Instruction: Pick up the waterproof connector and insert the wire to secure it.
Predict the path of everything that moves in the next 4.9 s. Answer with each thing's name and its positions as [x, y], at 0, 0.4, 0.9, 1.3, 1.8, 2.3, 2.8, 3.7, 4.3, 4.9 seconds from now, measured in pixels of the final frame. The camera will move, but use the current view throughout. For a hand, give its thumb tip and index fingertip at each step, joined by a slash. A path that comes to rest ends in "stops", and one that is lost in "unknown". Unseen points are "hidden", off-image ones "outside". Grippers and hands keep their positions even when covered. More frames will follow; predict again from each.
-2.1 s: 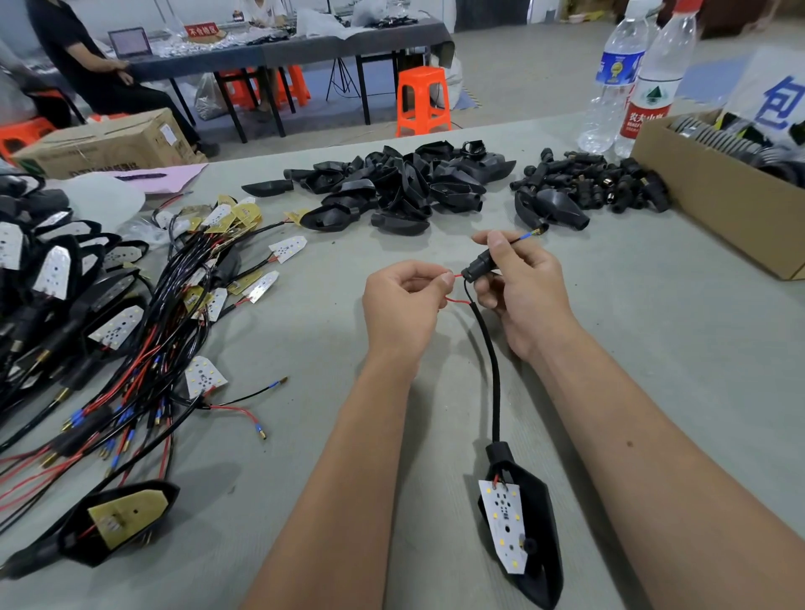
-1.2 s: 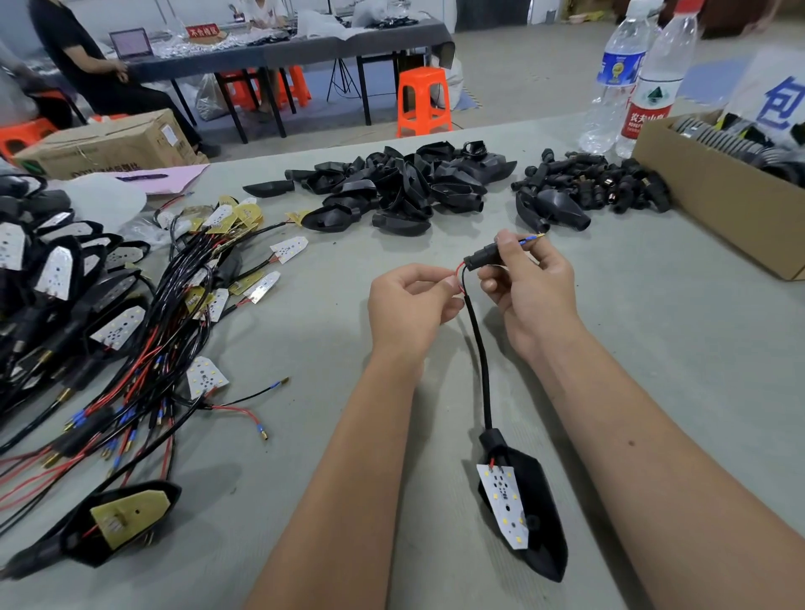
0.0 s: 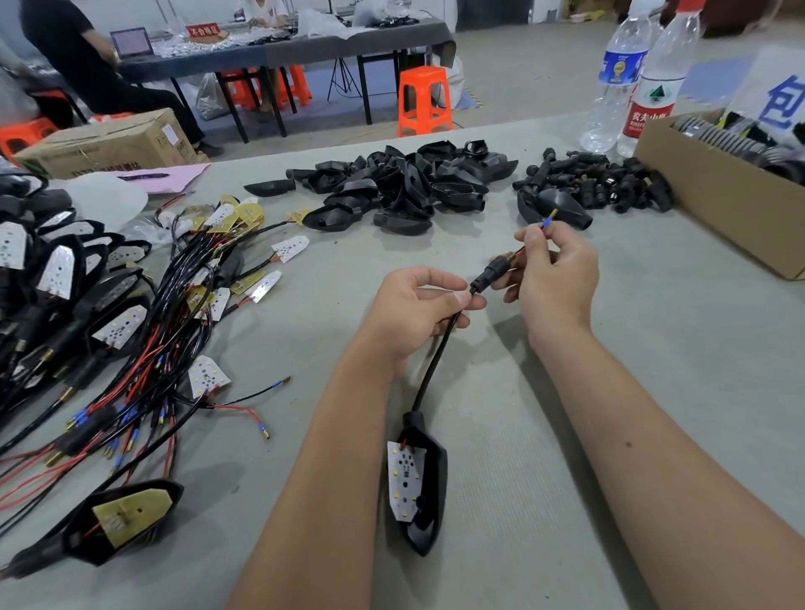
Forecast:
black mirror housing with wired LED board: [418, 482] [416, 485] [427, 483] [425, 482] [425, 480] [422, 477] [422, 443] [403, 385] [394, 392] [409, 351]
black waterproof connector: [492, 273] [503, 278] [510, 280] [498, 266] [477, 262] [478, 281] [495, 281] [477, 267] [473, 278] [464, 291]
left hand: [462, 299]/[459, 294] [474, 303]/[472, 294] [490, 310]/[481, 290] [471, 290]/[472, 284] [456, 286]/[450, 282] [470, 301]/[466, 302] [466, 319]/[465, 319] [445, 303]/[439, 300] [450, 298]/[449, 301] [447, 306]/[448, 327]
right hand: [537, 233]/[519, 241] [541, 235]/[525, 246] [556, 232]/[544, 248] [527, 226]/[518, 241] [500, 238]/[489, 241] [511, 239]/[501, 242] [534, 233]/[526, 238] [497, 238]/[497, 249] [496, 239]/[488, 255] [551, 230]/[542, 245]

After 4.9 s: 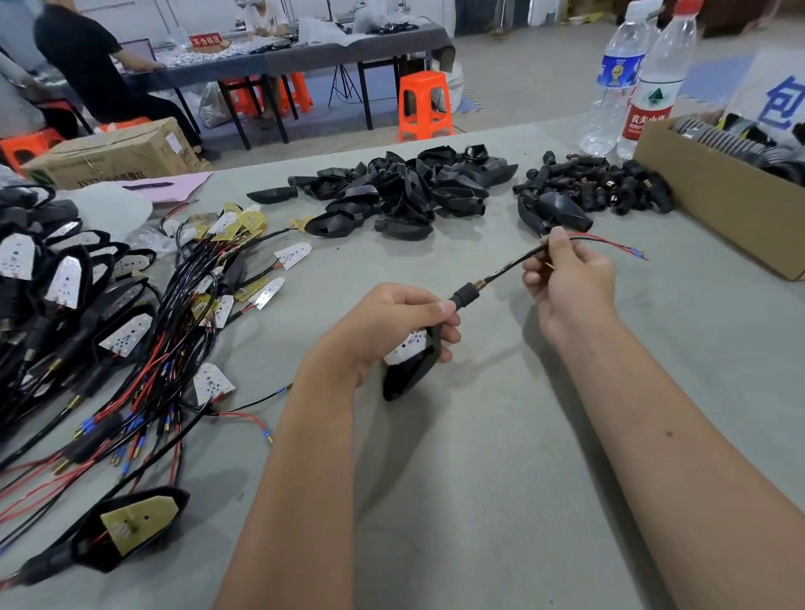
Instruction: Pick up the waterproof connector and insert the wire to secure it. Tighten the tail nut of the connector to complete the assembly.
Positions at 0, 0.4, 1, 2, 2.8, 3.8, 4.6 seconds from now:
black mirror housing with wired LED board: [411, 356] [410, 349] [406, 320] [409, 294] [423, 303] [433, 282] [427, 274]
black waterproof connector: [465, 296] [459, 278] [454, 275] [456, 278] [456, 276] [472, 268] [463, 262]
left hand: [449, 311]/[450, 331] [441, 293]/[444, 294] [432, 308]/[432, 293] [433, 311]/[424, 285] [448, 303]/[441, 284] [408, 298]/[407, 292] [407, 276]/[392, 281]
right hand: [551, 234]/[543, 249] [468, 256]/[461, 268] [468, 256]/[465, 261] [463, 245]/[473, 275] [466, 255]/[462, 272] [481, 253]/[482, 256] [474, 253]/[474, 252]

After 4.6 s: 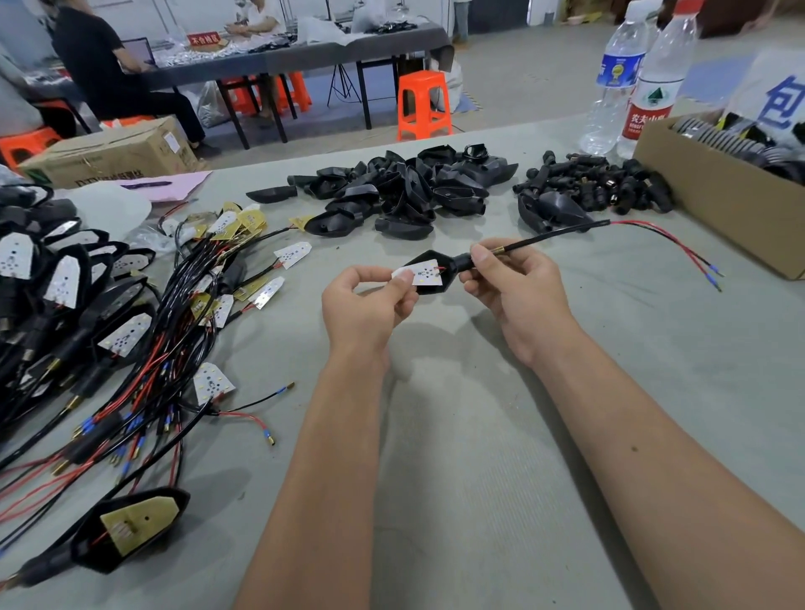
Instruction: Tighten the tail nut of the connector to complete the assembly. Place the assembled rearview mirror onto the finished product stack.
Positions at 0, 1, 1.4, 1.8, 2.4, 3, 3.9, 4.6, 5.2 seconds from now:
black mirror housing with wired LED board: [428, 273] [429, 277] [422, 275] [407, 277] [412, 283] [388, 297] outside [67, 296] [67, 296]
black waterproof connector: [464, 262] [478, 265] [471, 267] [456, 267] [458, 267] [441, 300] hidden [23, 351] [23, 351]
LED board with black cable: [163, 445] [163, 445] [163, 445] [163, 445] [163, 445] [163, 445] [163, 445] [163, 445] [213, 381]
left hand: [408, 275]/[393, 281] [403, 278]/[402, 289] [401, 274]/[384, 280] [385, 282]/[372, 282] [389, 289]/[377, 292] [356, 273]/[352, 288] outside [213, 355]/[206, 354] [218, 297]/[214, 318]
right hand: [475, 252]/[475, 251] [513, 238]/[466, 252] [501, 240]/[492, 259] [497, 246]/[493, 257] [484, 253]/[485, 264] [427, 307]/[431, 297] outside/[7, 281] [250, 343]/[266, 336] [251, 323]/[256, 330]

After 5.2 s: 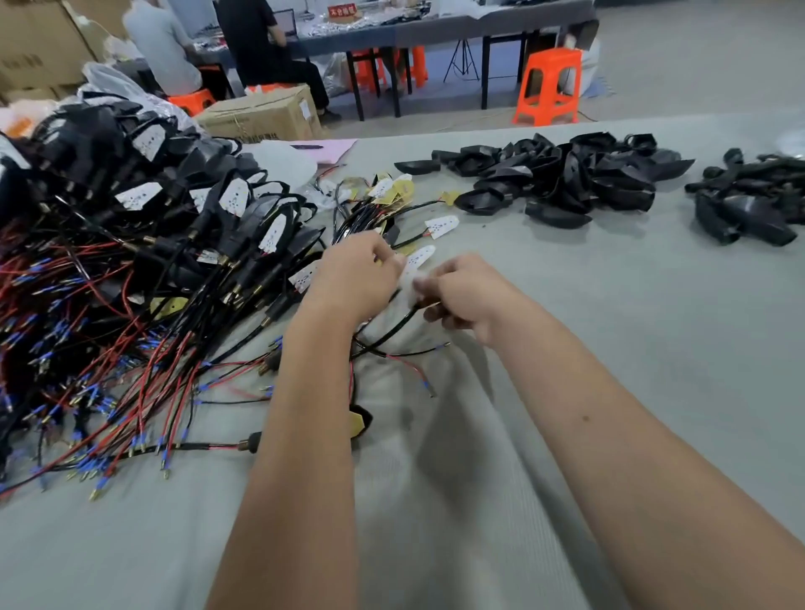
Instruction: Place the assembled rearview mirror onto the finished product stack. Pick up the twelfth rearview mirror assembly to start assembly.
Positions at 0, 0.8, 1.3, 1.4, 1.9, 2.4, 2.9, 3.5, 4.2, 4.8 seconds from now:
LED board with black cable: [400, 326] [708, 265] [777, 287] [738, 287] [721, 268] [744, 261] [729, 265] [772, 278] [743, 264] [741, 262]
black mirror housing shell: [557, 215] [557, 215] [557, 215] [557, 215] [565, 221] [598, 258] [566, 341] [560, 331] [587, 287] [592, 291]
yellow-backed LED board with cable: hidden [588, 258] [529, 252] [505, 264] [480, 286] stops
white LED board with cable: hidden [473, 295] [453, 258] [434, 250] [453, 309] stops
left hand: [401, 254]/[392, 272] [636, 259]/[635, 275] [484, 285]/[478, 283] [448, 282]/[443, 275] [579, 240]/[556, 215] [606, 274]/[606, 231] [570, 279]/[568, 290] [549, 288]/[555, 304] [595, 321]/[581, 293] [602, 320]/[583, 296]
right hand: [418, 282]/[422, 289] [690, 252]/[674, 249] [762, 229]/[749, 226] [713, 242]/[693, 243] [657, 267]/[666, 257] [666, 263]/[675, 255] [648, 269]/[655, 265] [635, 280]/[641, 275] [612, 291]/[626, 287] [607, 289]/[617, 288]

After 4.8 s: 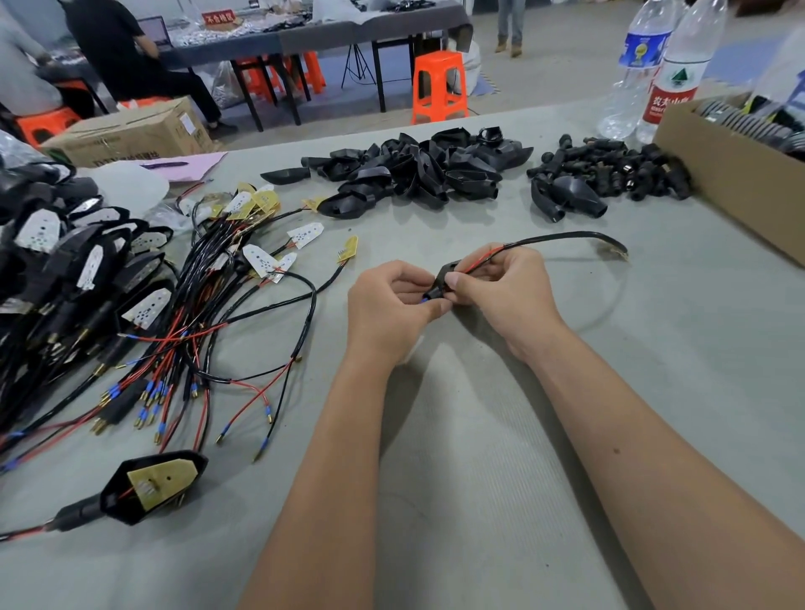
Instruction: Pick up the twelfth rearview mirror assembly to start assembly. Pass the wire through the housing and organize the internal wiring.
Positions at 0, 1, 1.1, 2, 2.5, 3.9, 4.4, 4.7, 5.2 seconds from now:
LED board with black cable: [528, 240] [546, 228] [543, 229] [503, 227] [449, 228] [415, 305] [417, 296] [417, 287] [414, 289]
black mirror housing shell: [441, 282] [453, 255] [452, 256] [445, 250] [496, 237] [461, 302] [461, 304] [459, 301] [448, 299]
left hand: [449, 308]/[429, 288] [421, 278]/[410, 266] [419, 279]/[409, 267] [403, 268]/[395, 262] [361, 264]/[350, 264] [446, 298]/[443, 280] [447, 289]/[445, 279] [438, 278]/[435, 280] [432, 289]/[434, 272]
right hand: [450, 278]/[456, 276] [515, 229]/[503, 242] [505, 231]/[500, 242] [452, 243]/[492, 246] [491, 240]/[505, 240] [472, 251]/[471, 243] [482, 247]/[484, 242] [471, 248]/[473, 243] [475, 251]/[477, 245]

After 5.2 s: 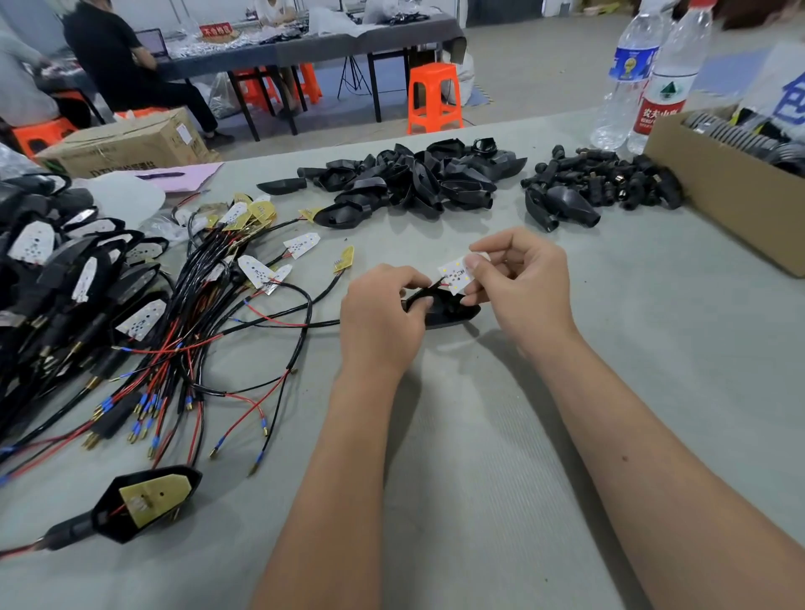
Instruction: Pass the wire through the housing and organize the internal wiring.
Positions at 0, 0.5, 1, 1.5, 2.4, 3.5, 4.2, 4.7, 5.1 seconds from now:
LED board with black cable: [410, 299] [412, 293] [412, 302] [399, 316] [400, 317] [373, 301] [397, 284] [413, 356] [458, 368]
black mirror housing shell: [444, 309] [444, 313] [442, 314] [437, 309] [443, 305] [456, 282] [507, 278] [495, 355] [504, 410]
left hand: [428, 299]/[430, 282] [425, 290]/[425, 291] [443, 310]/[429, 287] [434, 333]/[424, 302] [425, 332]/[410, 315] [405, 294]/[398, 294] [299, 284]/[323, 271] [444, 271]/[461, 272] [539, 256]/[535, 247]
right hand: [471, 262]/[473, 255] [478, 258]/[479, 251] [477, 264]/[479, 257] [463, 273]/[464, 270] [455, 288]/[457, 289] [466, 274]/[474, 272] [517, 271]/[525, 270] [502, 344]/[527, 340] [607, 205]/[605, 209]

